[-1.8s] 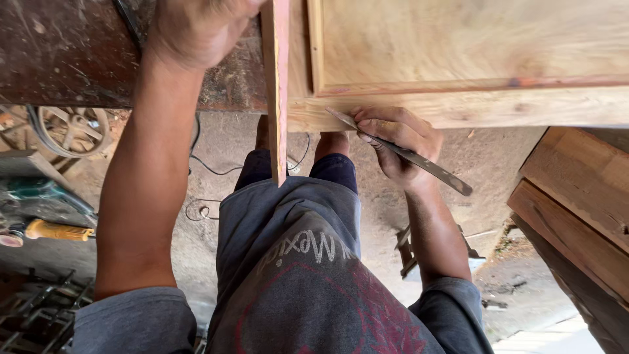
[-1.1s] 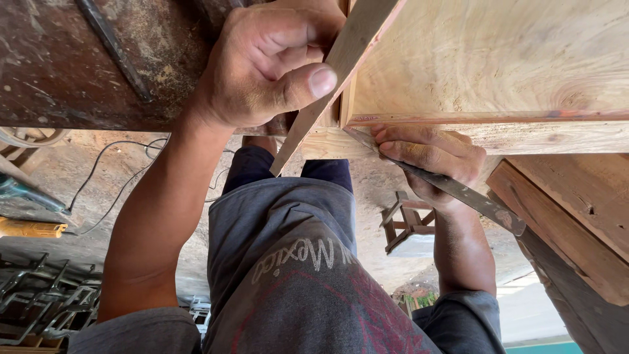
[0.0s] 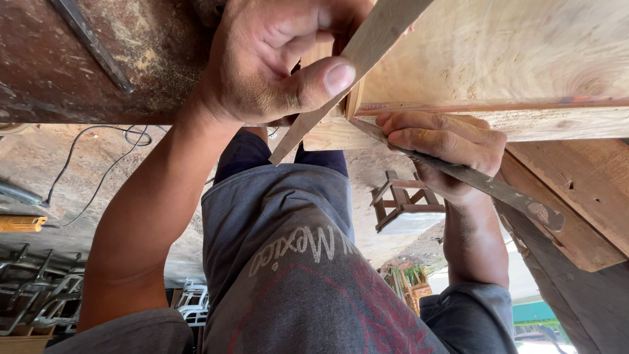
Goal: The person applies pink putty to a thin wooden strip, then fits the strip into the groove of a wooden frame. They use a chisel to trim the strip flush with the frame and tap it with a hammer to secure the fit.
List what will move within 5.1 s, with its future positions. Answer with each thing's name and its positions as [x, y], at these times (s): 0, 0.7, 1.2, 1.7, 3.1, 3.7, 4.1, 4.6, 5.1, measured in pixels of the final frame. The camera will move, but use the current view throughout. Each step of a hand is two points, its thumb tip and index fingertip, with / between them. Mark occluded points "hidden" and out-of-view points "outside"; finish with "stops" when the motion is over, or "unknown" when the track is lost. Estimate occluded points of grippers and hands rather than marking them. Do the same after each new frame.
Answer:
thin wooden strip: [395, 15] [382, 18] [396, 14] [422, 16] [228, 36] outside outside outside outside
flat pointed steel blade: [456, 171] [456, 164] [461, 158] [467, 156] [397, 193] [403, 131] [402, 107] [414, 97] [411, 109]
left hand: [342, 72]/[366, 46] [352, 61]/[373, 26] [353, 64]/[374, 40] [370, 70]/[388, 47] [206, 77]/[244, 29] [274, 20]/outside [271, 30]/[281, 1] [265, 24]/outside [247, 11]/outside
right hand: [395, 132]/[395, 132] [401, 132]/[404, 130] [405, 127]/[406, 127] [417, 130]/[412, 131] [386, 206]/[401, 185] [390, 134]/[366, 120] [381, 118]/[356, 99] [382, 104]/[356, 94] [370, 103]/[351, 88]

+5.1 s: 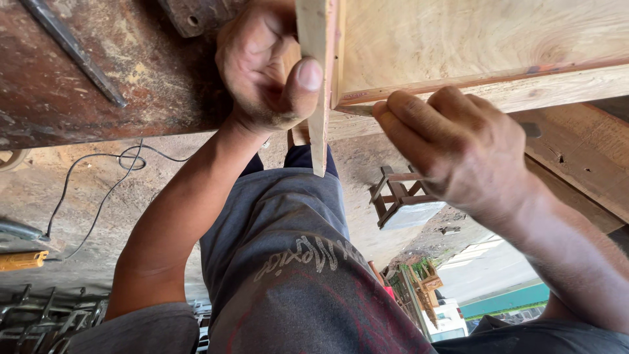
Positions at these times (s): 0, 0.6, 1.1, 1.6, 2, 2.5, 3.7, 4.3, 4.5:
thin wooden strip: [317, 25] [287, 19] [282, 17] [289, 18] [291, 17] [284, 12] [283, 17] outside outside
flat pointed steel blade: [434, 120] [453, 131] [440, 124] [439, 119] [440, 118] [447, 113] [487, 133] [202, 339] [40, 237]
left hand: [317, 65]/[316, 28] [295, 58]/[291, 6] [294, 68]/[288, 10] [297, 76]/[296, 17] [299, 73]/[299, 24] [297, 73]/[293, 14] [302, 69]/[296, 24] unknown
right hand: [400, 117]/[383, 106] [411, 132]/[390, 107] [401, 148]/[379, 110] [403, 142]/[378, 108] [408, 141]/[382, 108] [407, 141]/[384, 104] [431, 128]/[417, 116] [243, 188]/[237, 174] [73, 149]/[59, 136]

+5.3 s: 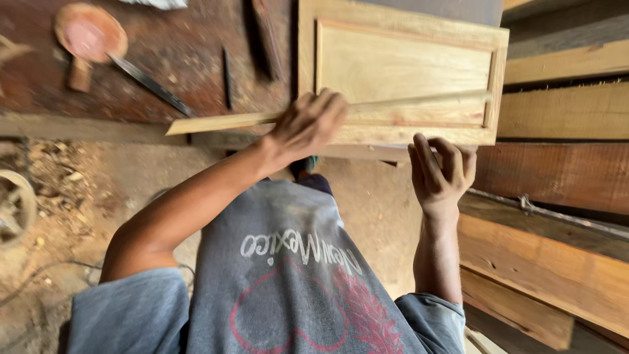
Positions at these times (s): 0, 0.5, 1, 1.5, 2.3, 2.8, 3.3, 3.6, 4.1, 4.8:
thin wooden strip: [332, 111] [444, 151] [439, 131] [442, 126] [421, 112] [414, 113] [415, 108] [425, 108] [421, 118] [416, 117]
left hand: [329, 116]/[332, 114] [444, 152]/[435, 149] [438, 131]/[434, 127] [437, 126]/[434, 120] [412, 115]/[411, 110] [406, 115]/[408, 110] [410, 125]/[416, 102] [390, 137]/[395, 100] [367, 139]/[377, 106] [310, 138]/[313, 106]
right hand: [416, 145]/[422, 138] [479, 156]/[480, 151] [473, 139]/[472, 134] [471, 133]/[471, 129] [452, 122]/[451, 110] [449, 121]/[447, 110] [453, 124]/[453, 105] [442, 132]/[460, 110] [417, 148]/[445, 116] [327, 140]/[326, 100]

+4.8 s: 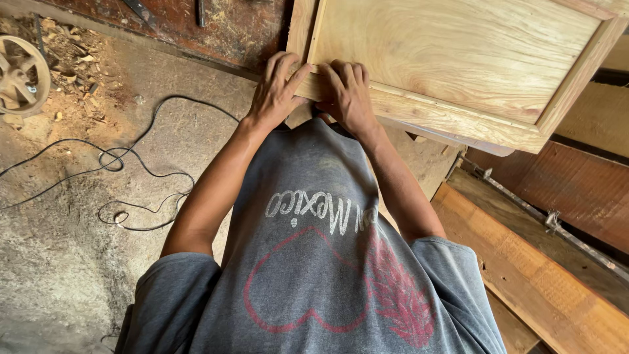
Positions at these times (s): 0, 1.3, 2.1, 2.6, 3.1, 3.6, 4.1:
thin wooden strip: [423, 99] [419, 111] [423, 101] [430, 99] [429, 96] [328, 26] [328, 26]
left hand: [303, 100]/[309, 66] [301, 81]/[277, 44] [330, 91]/[326, 77] [323, 92]/[332, 74] [323, 97]/[331, 70] [368, 92]/[370, 75] [211, 42]/[212, 55]
right hand: [318, 108]/[322, 63] [385, 120]/[371, 133] [405, 113]/[416, 104] [380, 117]/[409, 96] [385, 118]/[413, 95] [455, 111]/[409, 86] [248, 66]/[243, 46]

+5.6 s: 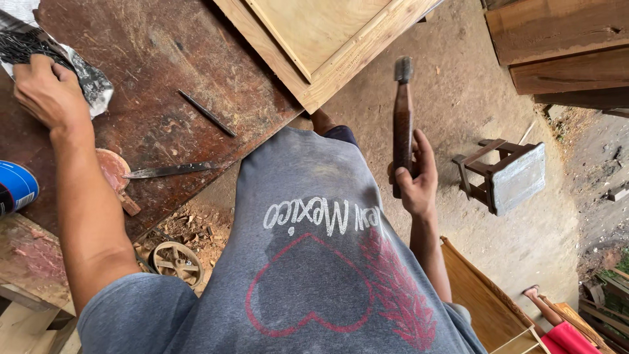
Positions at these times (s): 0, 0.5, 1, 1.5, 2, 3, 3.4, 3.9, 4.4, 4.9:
claw hammer with wooden handle: [403, 123] [404, 116] [415, 114] [422, 106] [446, 77] [464, 45] [462, 45] [458, 39] [459, 40] [461, 63]
left hand: [50, 73]/[50, 70] [51, 79]/[45, 74] [42, 92]/[39, 72] [37, 82]/[32, 65] [325, 87]/[304, 42] [324, 81]/[312, 42] [313, 78]/[295, 35] [302, 76]/[308, 66] [319, 89]/[317, 82] [326, 100]/[321, 96]
right hand: [397, 169]/[417, 132] [403, 162]/[416, 123] [414, 158]/[426, 120] [415, 147]/[431, 111] [441, 120]/[459, 83] [464, 97]/[473, 59] [463, 97]/[474, 53] [458, 98]/[473, 48] [459, 101]/[475, 52] [455, 119]/[458, 94]

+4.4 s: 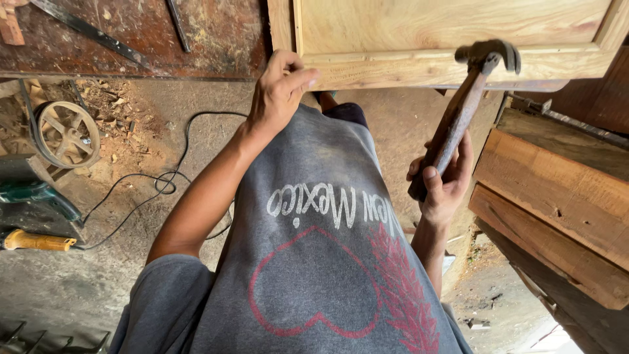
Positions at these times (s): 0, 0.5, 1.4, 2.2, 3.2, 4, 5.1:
claw hammer with wooden handle: [458, 118] [449, 138] [440, 126] [423, 127] [371, 123] [404, 118] [387, 125]
left hand: [311, 81]/[313, 74] [312, 99]/[309, 93] [331, 81]/[324, 56] [337, 81]/[336, 64] [337, 82]/[340, 59] [303, 73]/[263, 50] [320, 91]/[329, 61]
right hand: [429, 172]/[463, 132] [416, 180]/[431, 159] [410, 177]/[424, 148] [397, 177]/[420, 145] [376, 167]/[393, 135] [392, 159]/[415, 132] [380, 162]/[401, 139]

